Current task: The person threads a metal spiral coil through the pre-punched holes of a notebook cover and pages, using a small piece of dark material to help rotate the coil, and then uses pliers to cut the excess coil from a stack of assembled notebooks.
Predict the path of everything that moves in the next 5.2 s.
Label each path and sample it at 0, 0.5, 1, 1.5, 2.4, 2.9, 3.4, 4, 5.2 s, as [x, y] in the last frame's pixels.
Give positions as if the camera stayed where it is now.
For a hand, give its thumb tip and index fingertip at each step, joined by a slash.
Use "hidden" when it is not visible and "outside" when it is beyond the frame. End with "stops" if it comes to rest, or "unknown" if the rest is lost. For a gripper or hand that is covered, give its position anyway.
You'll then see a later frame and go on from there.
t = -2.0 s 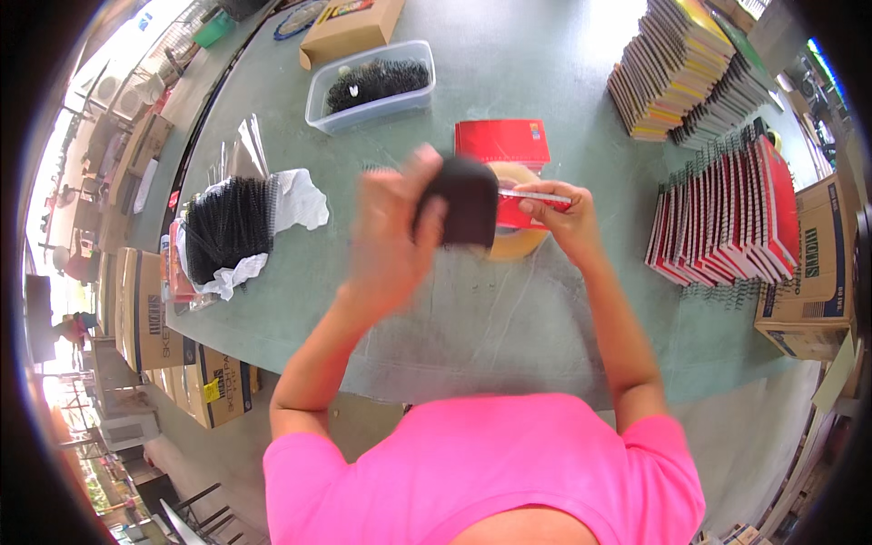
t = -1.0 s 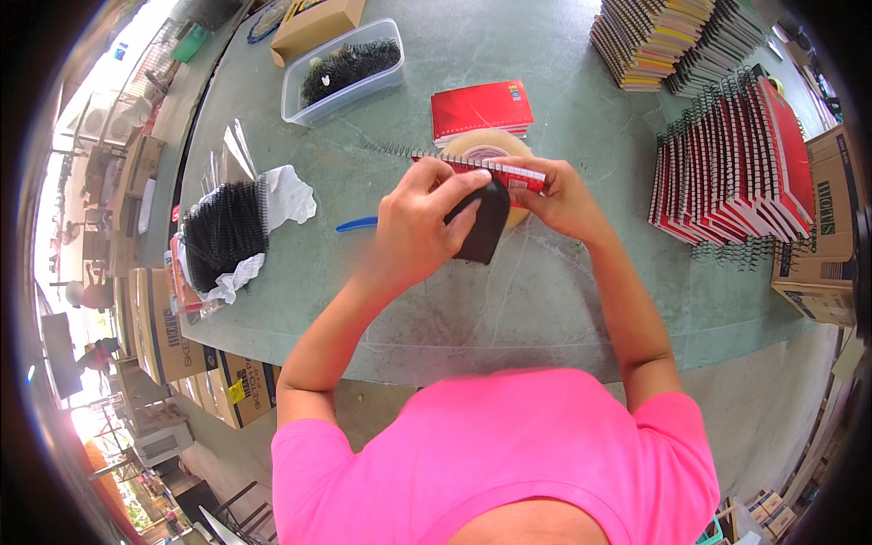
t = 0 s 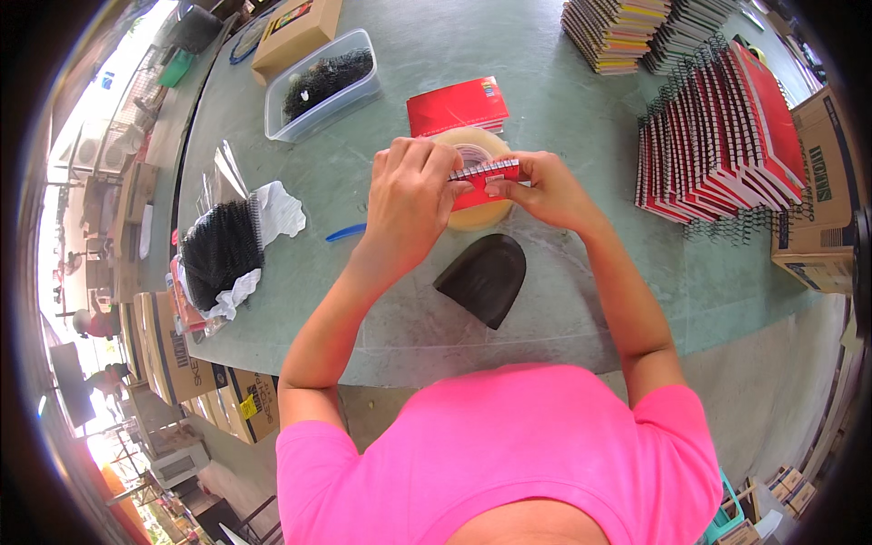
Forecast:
red notebook: [471, 185] [461, 189] [458, 192] [501, 161] [780, 123] stops
black metal spiral coil: [455, 174] [449, 177] [461, 180] [501, 140] [748, 108] [748, 108] [748, 108] [748, 108] hidden
left hand: [461, 178]/[456, 156] [504, 180]/[503, 160] [497, 178]/[498, 170] [407, 162]/[390, 127] [443, 224]/[439, 207] [436, 396]/[430, 391] [434, 414]/[431, 411] [426, 412]/[427, 404] [410, 352]/[413, 339]
right hand: [487, 187]/[481, 177] [492, 191]/[499, 188] [496, 189]/[493, 182] [545, 176]/[523, 140] [659, 307]/[655, 292] [588, 411]/[589, 398] [590, 399]/[592, 390] [580, 407]/[589, 399] [505, 127]/[483, 111]

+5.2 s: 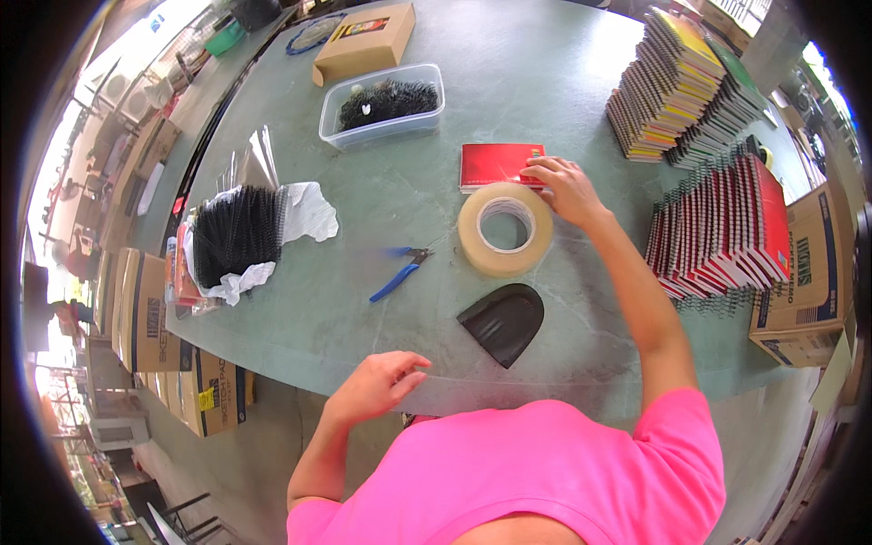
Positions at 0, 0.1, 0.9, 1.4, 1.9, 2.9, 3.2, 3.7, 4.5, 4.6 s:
red notebook: [501, 163] [507, 165] [497, 234] [516, 219] [502, 205] [503, 211] [502, 210] [504, 212] [509, 212] [513, 211]
black metal spiral coil: hidden hidden hidden hidden [290, 199] [419, 213] [418, 204] [422, 203] [430, 201] [430, 197]
left hand: [420, 376]/[424, 365] [414, 370]/[416, 358] [434, 240]/[434, 216] [294, 221]/[285, 223] [290, 204]/[281, 195] [451, 211]/[452, 201] [447, 206]/[453, 197] [451, 195]/[451, 187] [445, 213]/[435, 203] [465, 236]/[453, 221]
right hand: [539, 189]/[524, 171] [551, 192]/[534, 175] [503, 245]/[497, 234] [506, 233]/[496, 223] [480, 208]/[474, 198] [491, 205]/[476, 193] [492, 203]/[475, 193] [490, 206]/[479, 196] [470, 206]/[471, 190] [471, 206]/[474, 189]

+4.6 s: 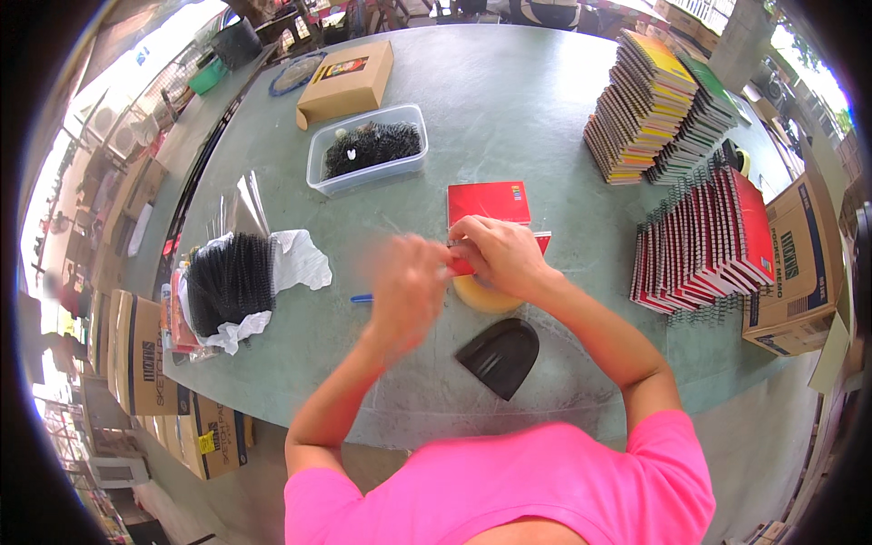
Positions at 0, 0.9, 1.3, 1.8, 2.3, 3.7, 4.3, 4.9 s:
dark rounded rubber pad: [500, 356] [444, 287] [439, 259] [476, 355] [476, 355] [476, 355] [476, 355] [450, 257]
blue-handled pliers: [368, 300] [368, 300] [368, 300] [368, 300] [368, 300] [432, 266] [405, 306] [412, 304]
black metal spiral coil: [417, 245] [415, 250] [414, 255] [413, 260] [427, 258] [416, 245] [411, 253] [469, 251]
left hand: [454, 282]/[441, 267] [424, 267]/[424, 247] [447, 267]/[446, 247] [461, 269]/[460, 243] [404, 331]/[415, 293] [425, 287]/[409, 261] [442, 323]/[425, 300] [444, 260]/[429, 214]
right hand: [457, 251]/[459, 234] [509, 255]/[502, 244] [512, 253]/[503, 242] [485, 265]/[474, 241] [462, 257]/[463, 242] [455, 252]/[467, 245] [504, 259]/[504, 244] [529, 254]/[523, 243]

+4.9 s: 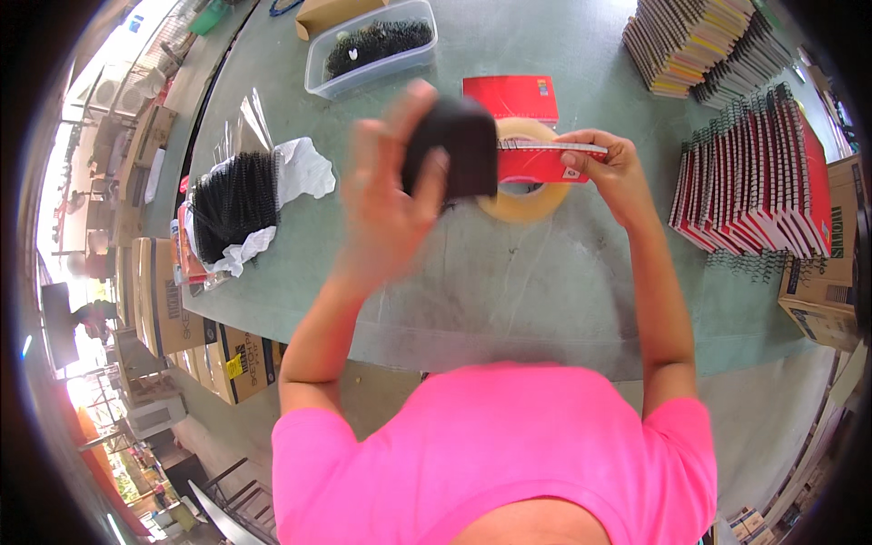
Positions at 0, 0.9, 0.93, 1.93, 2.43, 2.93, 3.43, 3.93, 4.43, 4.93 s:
dark rounded rubber pad: [451, 150] [515, 224] [517, 227] [538, 287] [530, 295] stops
red notebook: [537, 162] [521, 160] [523, 162] [509, 165] [520, 162] [523, 165] [518, 166] [508, 163] [509, 176] [642, 113]
black metal spiral coil: [477, 144] [451, 140] [451, 142] [481, 152] [505, 152] [509, 150] [510, 153] [513, 149] [505, 165] [590, 101]
left hand: [447, 155]/[424, 100] [502, 209]/[516, 178] [500, 194]/[513, 162] [539, 252]/[555, 228] [529, 162]/[526, 136] [543, 173]/[539, 145] [540, 164]/[543, 143] [578, 175]/[587, 161] [539, 175]/[548, 160] [600, 248]/[606, 210]
right hand: [557, 156]/[550, 143] [546, 172]/[537, 153] [547, 171]/[538, 152] [541, 178]/[526, 154] [565, 168]/[567, 146] [563, 168]/[563, 157] [564, 169]/[554, 156] [562, 176]/[554, 174] [551, 191]/[554, 184] [662, 166]/[649, 124]

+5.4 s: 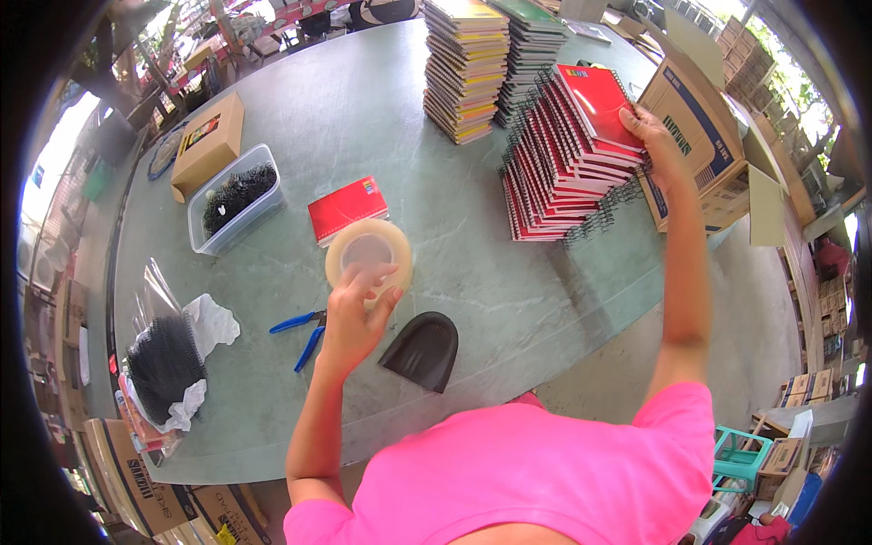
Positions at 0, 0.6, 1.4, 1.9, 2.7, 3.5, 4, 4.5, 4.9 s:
red notebook: [347, 208] [345, 207] [376, 254] [362, 254] [364, 246] [362, 249] [365, 248] [372, 245] [370, 241]
black metal spiral coil: hidden hidden hidden [192, 326] [322, 342] [312, 321] [291, 284] [295, 278] [279, 274]
left hand: [396, 292]/[393, 269] [320, 233]/[318, 220] [256, 281]/[248, 275] [197, 329]/[194, 331] [320, 283]/[315, 264] [306, 253]/[322, 270] [302, 275]/[295, 262] [309, 279]/[302, 276] [330, 289]/[321, 264]
right hand: [619, 107]/[609, 104] [659, 107]/[667, 70] [376, 241]/[373, 233] [363, 249]/[364, 244] [349, 245]/[334, 241] [352, 253]/[329, 251] [330, 256]/[334, 249] [348, 254]/[335, 246] [341, 254]/[335, 239]

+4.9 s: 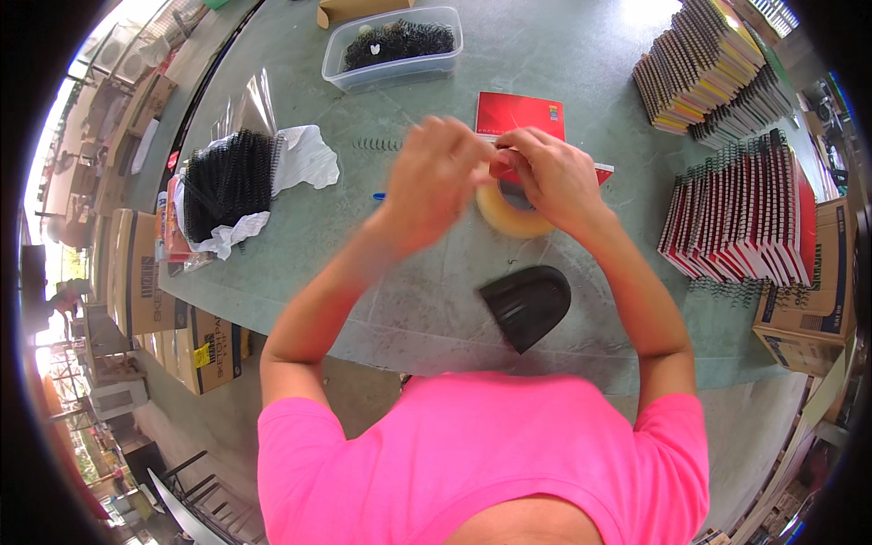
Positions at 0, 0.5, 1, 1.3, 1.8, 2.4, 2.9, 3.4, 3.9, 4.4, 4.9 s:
dark rounded rubber pad: [526, 305] [526, 305] [526, 305] [526, 305] [526, 305] [493, 173] [507, 186] [550, 198] [560, 204] [542, 312] [531, 299]
blue-handled pliers: [383, 198] [432, 234] [478, 148] [485, 154] [431, 208] hidden hidden [425, 181] stops
red notebook: [546, 169] [543, 168] [541, 172] [540, 172] [529, 170] [546, 180] [553, 184] [552, 179] [548, 173] [546, 168] [540, 181]
black metal spiral coil: [425, 146] [434, 149] [442, 138] [445, 126] [442, 136] [485, 150] [513, 145] [521, 145] [526, 141] [537, 143] [527, 163]
left hand: [473, 191]/[481, 161] [396, 245]/[418, 214] [448, 170]/[437, 150] [448, 172]/[440, 153] [441, 231]/[424, 196] [474, 160]/[478, 118] [501, 177]/[517, 156] [528, 165]/[542, 134] [540, 176]/[558, 154] [540, 281]/[560, 260] [541, 176]/[548, 155]
right hand: [506, 161]/[507, 143] [506, 151]/[513, 137] [501, 148]/[516, 146] [497, 153]/[515, 152] [537, 163]/[547, 151] [557, 177]/[552, 162] [559, 191]/[556, 169] [560, 191]/[553, 166] [559, 192]/[549, 169] [569, 182]/[561, 156] [574, 193]/[575, 174]

